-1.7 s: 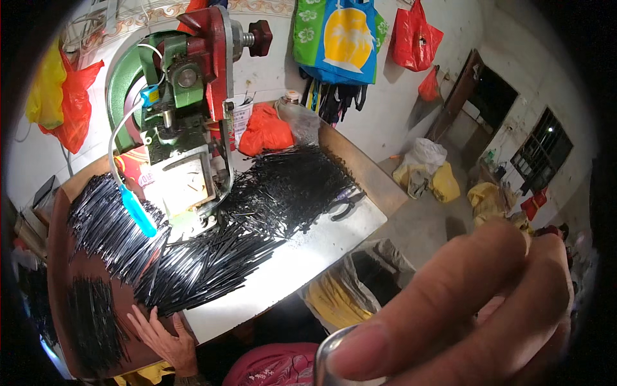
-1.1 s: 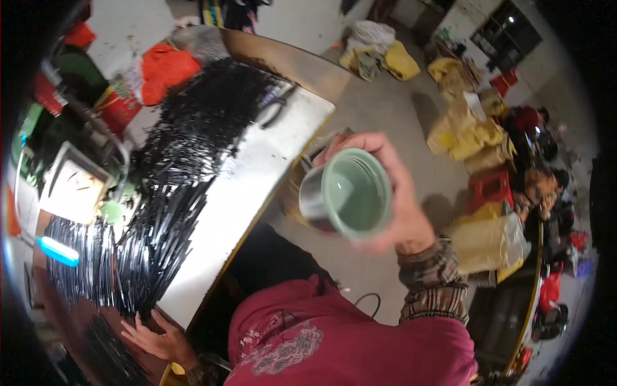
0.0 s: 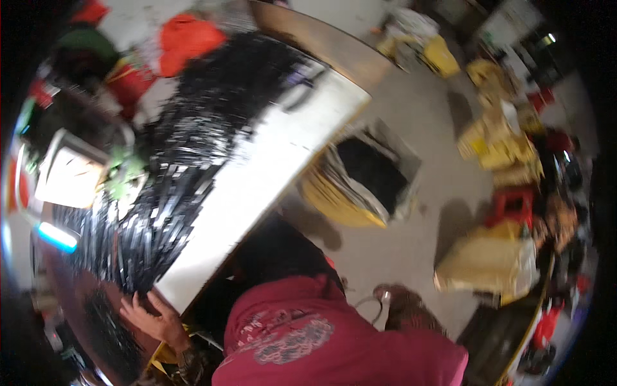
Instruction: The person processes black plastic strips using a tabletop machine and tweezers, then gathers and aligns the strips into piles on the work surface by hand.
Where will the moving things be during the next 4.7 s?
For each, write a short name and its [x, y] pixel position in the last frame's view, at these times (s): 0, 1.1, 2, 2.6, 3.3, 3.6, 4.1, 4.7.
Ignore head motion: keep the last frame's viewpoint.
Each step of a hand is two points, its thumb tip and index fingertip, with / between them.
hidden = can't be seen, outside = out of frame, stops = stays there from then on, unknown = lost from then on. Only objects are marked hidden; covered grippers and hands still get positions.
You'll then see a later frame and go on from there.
left hand: [147, 295]/[134, 294] [161, 297]/[142, 300] [161, 291]/[139, 291] [177, 279]/[164, 276] [186, 276]/[167, 260] [186, 274]/[165, 257] [174, 275]/[161, 265] [172, 220]/[174, 217]
right hand: [379, 289]/[374, 291] outside [190, 142]/[180, 123] [204, 234]/[202, 229] [209, 213]/[206, 211] [216, 199]/[215, 196] [215, 199]/[217, 196] [202, 228]/[204, 214]

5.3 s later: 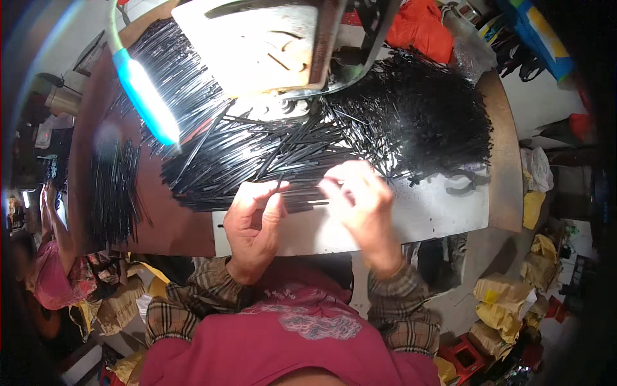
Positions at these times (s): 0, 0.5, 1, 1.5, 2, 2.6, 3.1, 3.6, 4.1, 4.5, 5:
black strip: [282, 176] [255, 184] [245, 160] [244, 163] [247, 150] [269, 116] [272, 117] stops
short black link piece: hidden hidden [271, 155] [272, 151] [276, 135] [295, 103] stops
left hand: [278, 200]/[282, 187] [243, 210]/[245, 195] [251, 167]/[254, 155] [260, 155]/[258, 145] [255, 147]/[256, 136] [266, 116]/[270, 103] [265, 134]/[276, 102] stops
right hand: [331, 183]/[333, 175] [376, 130]/[375, 128] [298, 179]/[293, 166] [283, 164]/[285, 158] [289, 147]/[289, 142] [303, 115]/[304, 110] stops

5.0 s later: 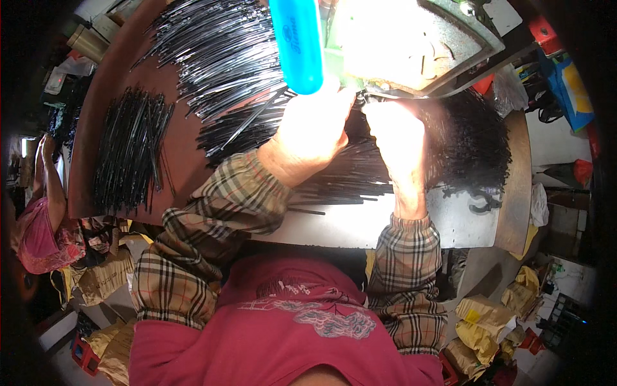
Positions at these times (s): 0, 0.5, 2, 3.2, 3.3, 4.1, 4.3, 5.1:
black strip: [352, 106] [353, 106] [353, 104] [346, 146] [344, 145] [379, 151] [382, 154] [387, 136]
short black link piece: [366, 98] [366, 98] [366, 98] hidden hidden [377, 126] [362, 127] hidden
left hand: [333, 122]/[356, 89] [333, 119]/[355, 90] [328, 119]/[351, 91] [342, 143]/[343, 140] [337, 142]/[339, 139] [276, 94]/[276, 79] [267, 95]/[276, 77] [326, 114]/[331, 107]
right hand: [373, 114]/[371, 110] [371, 113]/[371, 110] [372, 112]/[372, 110] [368, 156]/[366, 135] [367, 155]/[363, 134] [362, 143]/[358, 138] [355, 146]/[351, 143] [362, 133]/[351, 118]

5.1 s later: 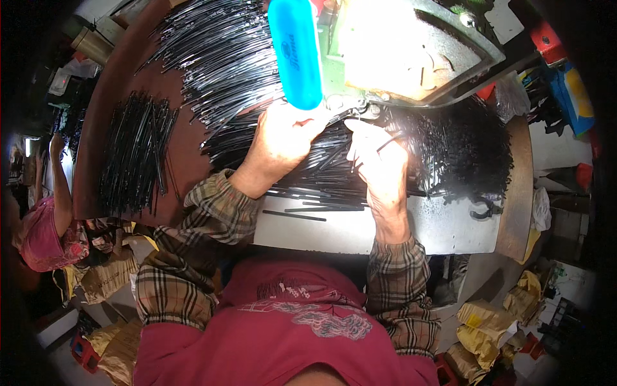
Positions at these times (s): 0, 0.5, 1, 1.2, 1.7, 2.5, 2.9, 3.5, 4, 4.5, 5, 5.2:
black strip: [388, 144] [388, 148] [374, 155] [374, 152] [386, 141] hidden hidden [383, 127] [389, 125] [392, 113] hidden hidden
long black channel strip: [328, 121] [334, 119] [327, 117] [325, 116] [337, 116] [343, 112] [306, 123] [337, 110] [337, 109] [347, 103] stops
left hand: [328, 122]/[333, 115] [324, 126]/[328, 118] [330, 126]/[334, 112] [333, 118]/[343, 106] [325, 132]/[347, 103] [323, 133]/[342, 107] [296, 131]/[306, 123] [341, 105]/[340, 105] [336, 105]/[334, 107] [341, 98]/[341, 101] [342, 91]/[338, 105] [349, 88]/[346, 101]
right hand: [363, 141]/[353, 126] [367, 142]/[356, 127] [379, 136]/[364, 120] [381, 132]/[365, 116] [385, 132]/[369, 116] [391, 137]/[369, 117] [384, 132]/[369, 122] [393, 128]/[385, 125] [388, 122]/[381, 119] [385, 111]/[385, 111] [390, 112]/[390, 107] [389, 114]/[390, 109]

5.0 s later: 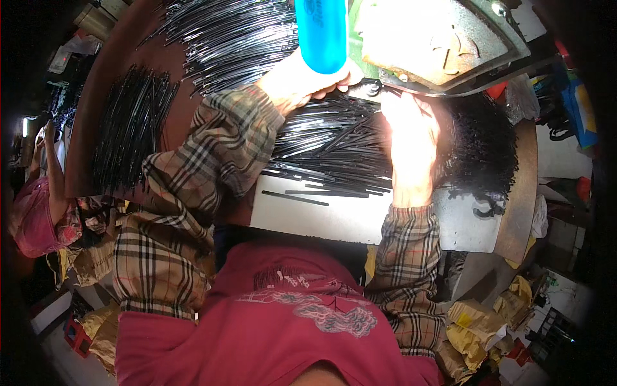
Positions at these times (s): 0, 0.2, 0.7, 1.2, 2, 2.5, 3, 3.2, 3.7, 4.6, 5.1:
black strip: hidden hidden hidden [337, 153] [307, 147] [341, 149] [354, 125] [353, 114] [344, 112] [364, 97] [351, 120]
long black channel strip: [355, 85] [356, 84] [359, 82] [315, 135] [292, 156] [324, 164] [333, 151] [331, 146] [321, 149] [348, 118] [332, 139]
thin black rod: hidden hidden hidden hidden hidden hidden hidden hidden [346, 178] [361, 169] [364, 170]
left hand: [355, 70]/[349, 85] [362, 68]/[357, 82] [352, 67]/[346, 79] [279, 109]/[294, 97] [307, 135]/[316, 107] [348, 146]/[353, 122] [364, 129]/[368, 109] [364, 119]/[367, 98] [357, 122]/[361, 102] [368, 108]/[376, 94] [343, 151]/[346, 144]
right hand: [402, 98]/[401, 94] [400, 100]/[401, 95] [408, 98]/[402, 91] [375, 188]/[379, 173] [354, 180]/[365, 173] [467, 154]/[469, 149] [417, 150]/[424, 133] [373, 114]/[369, 100] [364, 114]/[360, 113] [389, 100]/[375, 105] [390, 100]/[375, 104]

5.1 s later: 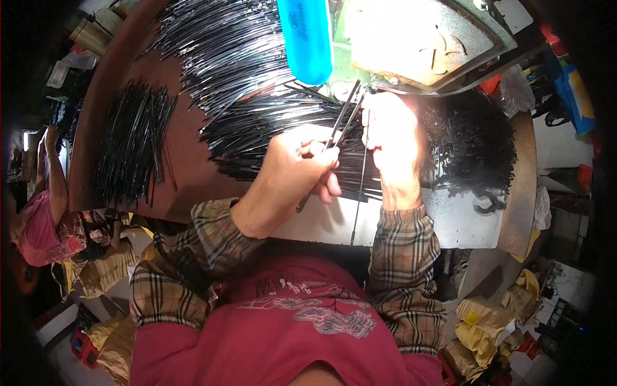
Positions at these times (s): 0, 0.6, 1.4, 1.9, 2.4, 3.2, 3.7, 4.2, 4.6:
long black channel strip: [329, 145] [325, 144] [335, 135] [340, 136] [341, 138] [324, 171] [237, 153] [174, 143] [174, 143]
thin black rod: [362, 174] [364, 172] [342, 156] [351, 161] [355, 162] hidden hidden hidden hidden
left hand: [339, 156]/[342, 149] [329, 164]/[335, 153] [339, 153]/[343, 144] [344, 151]/[353, 148] [345, 155]/[354, 155] [330, 147]/[345, 150] [164, 146]/[146, 120] [153, 151]/[140, 129] [273, 203]/[275, 193]
right hand: [383, 103]/[369, 108] [384, 102]/[369, 106] [378, 107]/[362, 99] [387, 107]/[365, 101] [378, 105]/[361, 99] [359, 110]/[347, 103] [374, 108]/[366, 99] [376, 108]/[382, 102] [324, 197]/[328, 188]

